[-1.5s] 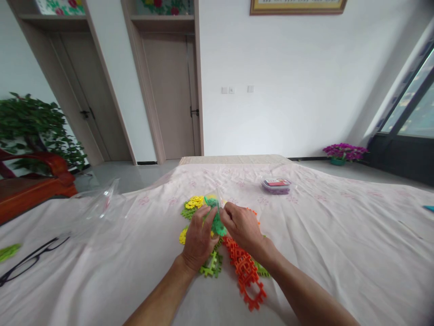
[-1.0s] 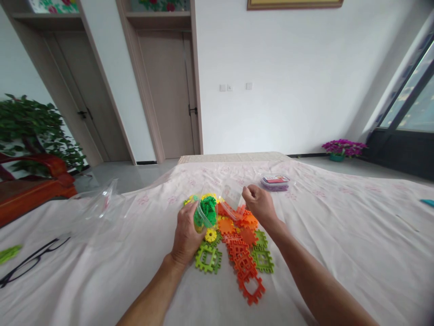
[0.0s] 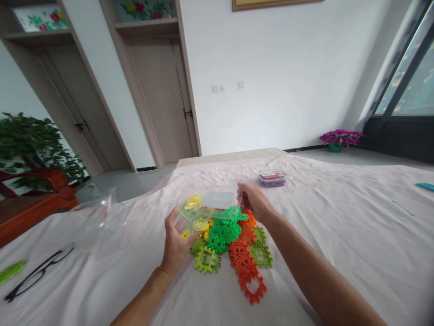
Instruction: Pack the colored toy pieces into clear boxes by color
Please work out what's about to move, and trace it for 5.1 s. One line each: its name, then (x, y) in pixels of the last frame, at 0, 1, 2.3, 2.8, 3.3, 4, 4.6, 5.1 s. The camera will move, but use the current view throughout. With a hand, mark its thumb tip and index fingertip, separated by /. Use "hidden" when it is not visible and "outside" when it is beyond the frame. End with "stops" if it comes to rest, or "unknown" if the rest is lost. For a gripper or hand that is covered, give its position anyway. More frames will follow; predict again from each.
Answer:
clear hinged plastic box: (207, 208) (205, 208) (43, 295) (31, 312) (44, 299) stops
clear hinged plastic box with label: (272, 179) (272, 179) (272, 179) (272, 179) (272, 179) (246, 182) (202, 205) (201, 204)
bunch of purple toy pieces: (272, 182) (272, 182) (272, 182) (272, 182) (270, 181) (245, 182) (201, 207) (201, 204)
left hand: (199, 230)/(177, 208) (179, 212)/(182, 205) outside/(14, 309) outside unknown
right hand: (239, 185)/(240, 195) (232, 194)/(228, 180) (241, 201)/(238, 197) (268, 188)/(266, 183) (278, 187)/(274, 177) (253, 182)/(253, 181) (210, 229)/(211, 227) (205, 209)/(212, 219)

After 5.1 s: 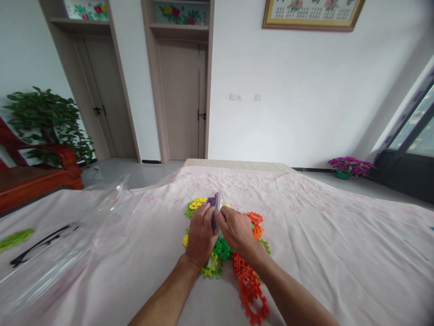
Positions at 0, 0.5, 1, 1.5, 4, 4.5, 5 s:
clear hinged plastic box with label: (215, 206) (219, 214) (229, 211) (235, 197) (20, 275) stops
pile of colored toy pieces: (228, 251) (228, 251) (228, 251) (228, 251) (228, 251) (232, 241) (193, 246)
bunch of purple toy pieces: (214, 206) (218, 214) (223, 217) (237, 225) (237, 225) (232, 222) (175, 219)
left hand: (215, 224)/(215, 208) (218, 225)/(217, 209) (214, 223)/(217, 209) (214, 213)/(217, 197) outside/(95, 284) (237, 275)/(227, 225) (173, 229)/(168, 216)
right hand: (217, 212)/(222, 223) (231, 215)/(237, 226) (263, 200)/(266, 212) (277, 192)/(276, 205) (236, 202)/(232, 197) (242, 218)/(241, 212) (197, 217)/(194, 211)

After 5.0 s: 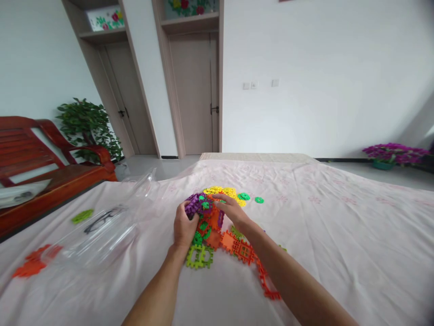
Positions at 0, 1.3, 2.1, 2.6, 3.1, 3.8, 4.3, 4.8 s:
bunch of purple toy pieces: (197, 205) (191, 207) (190, 202) (184, 202) (187, 202) (185, 199) (184, 192) (183, 190)
left hand: (196, 212)/(191, 202) (187, 214)/(183, 202) (185, 204)/(183, 202) (178, 202)/(180, 206) (181, 205)/(180, 199) (186, 204)/(186, 200) (189, 204)/(188, 198) (196, 199)/(196, 195)
right hand: (216, 203)/(213, 198) (236, 222)/(233, 214) (228, 202)/(229, 194) (226, 219)/(225, 207) (240, 210)/(237, 209) (218, 182)/(216, 184) (204, 190)/(209, 189) unknown

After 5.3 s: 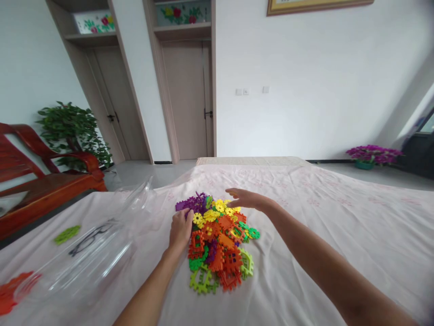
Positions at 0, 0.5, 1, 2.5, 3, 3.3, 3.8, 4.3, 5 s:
left hand: (190, 211)/(191, 211) (205, 214)/(199, 206) (201, 199)/(209, 197) (202, 204)/(197, 200) (209, 200)/(205, 199) unknown
right hand: (228, 206)/(225, 192) (225, 234)/(222, 207) (215, 213)/(213, 196) (227, 192)/(228, 197) (216, 193)/(219, 200) (215, 194)/(215, 199) (233, 213)/(225, 195) (233, 238)/(227, 217) (232, 237)/(228, 200)

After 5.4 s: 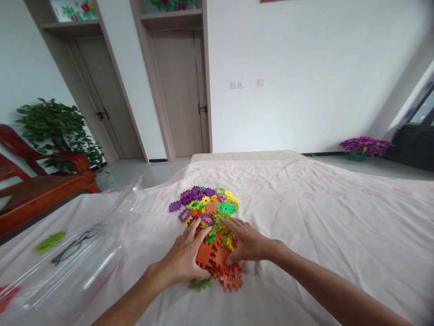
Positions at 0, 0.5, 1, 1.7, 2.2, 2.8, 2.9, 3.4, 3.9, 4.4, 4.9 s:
pile of colored toy pieces: (212, 234) (213, 232) (211, 231) (212, 233) (211, 232) (213, 238) (212, 241) (209, 243) (207, 244) (204, 245) (209, 249)
left hand: (207, 279)/(211, 229) (208, 209)/(202, 202) (200, 192)/(198, 188) (198, 191)/(198, 189) (199, 185)/(205, 188) (191, 212)/(193, 210) (194, 220)/(194, 212) (184, 207)/(192, 202) (179, 219)/(176, 211) (184, 223)/(176, 211) (191, 212)/(187, 202)
right hand: (231, 268)/(220, 218) (217, 208)/(218, 193) (234, 195)/(236, 190) (216, 191)/(218, 187) (211, 192)/(210, 183) (244, 235)/(232, 204) (237, 236)/(224, 210) (203, 221)/(206, 197) (220, 200)/(220, 195) (204, 211)/(206, 207) (202, 202)/(198, 211)

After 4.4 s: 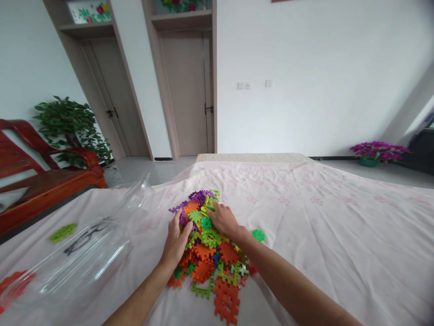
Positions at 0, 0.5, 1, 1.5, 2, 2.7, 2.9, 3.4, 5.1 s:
pile of colored toy pieces: (208, 244) (214, 249) (211, 250) (211, 252) (211, 254) (206, 235) (206, 231) (204, 231) (203, 227)
left hand: (190, 222)/(181, 209) (196, 211)/(193, 201) (183, 216)/(184, 210) (199, 221)/(196, 214) unknown
right hand: (209, 211)/(211, 206) (208, 201)/(204, 210) (241, 247)/(226, 211) (230, 250)/(225, 221) (214, 217)/(210, 210) (244, 224)/(237, 220) stops

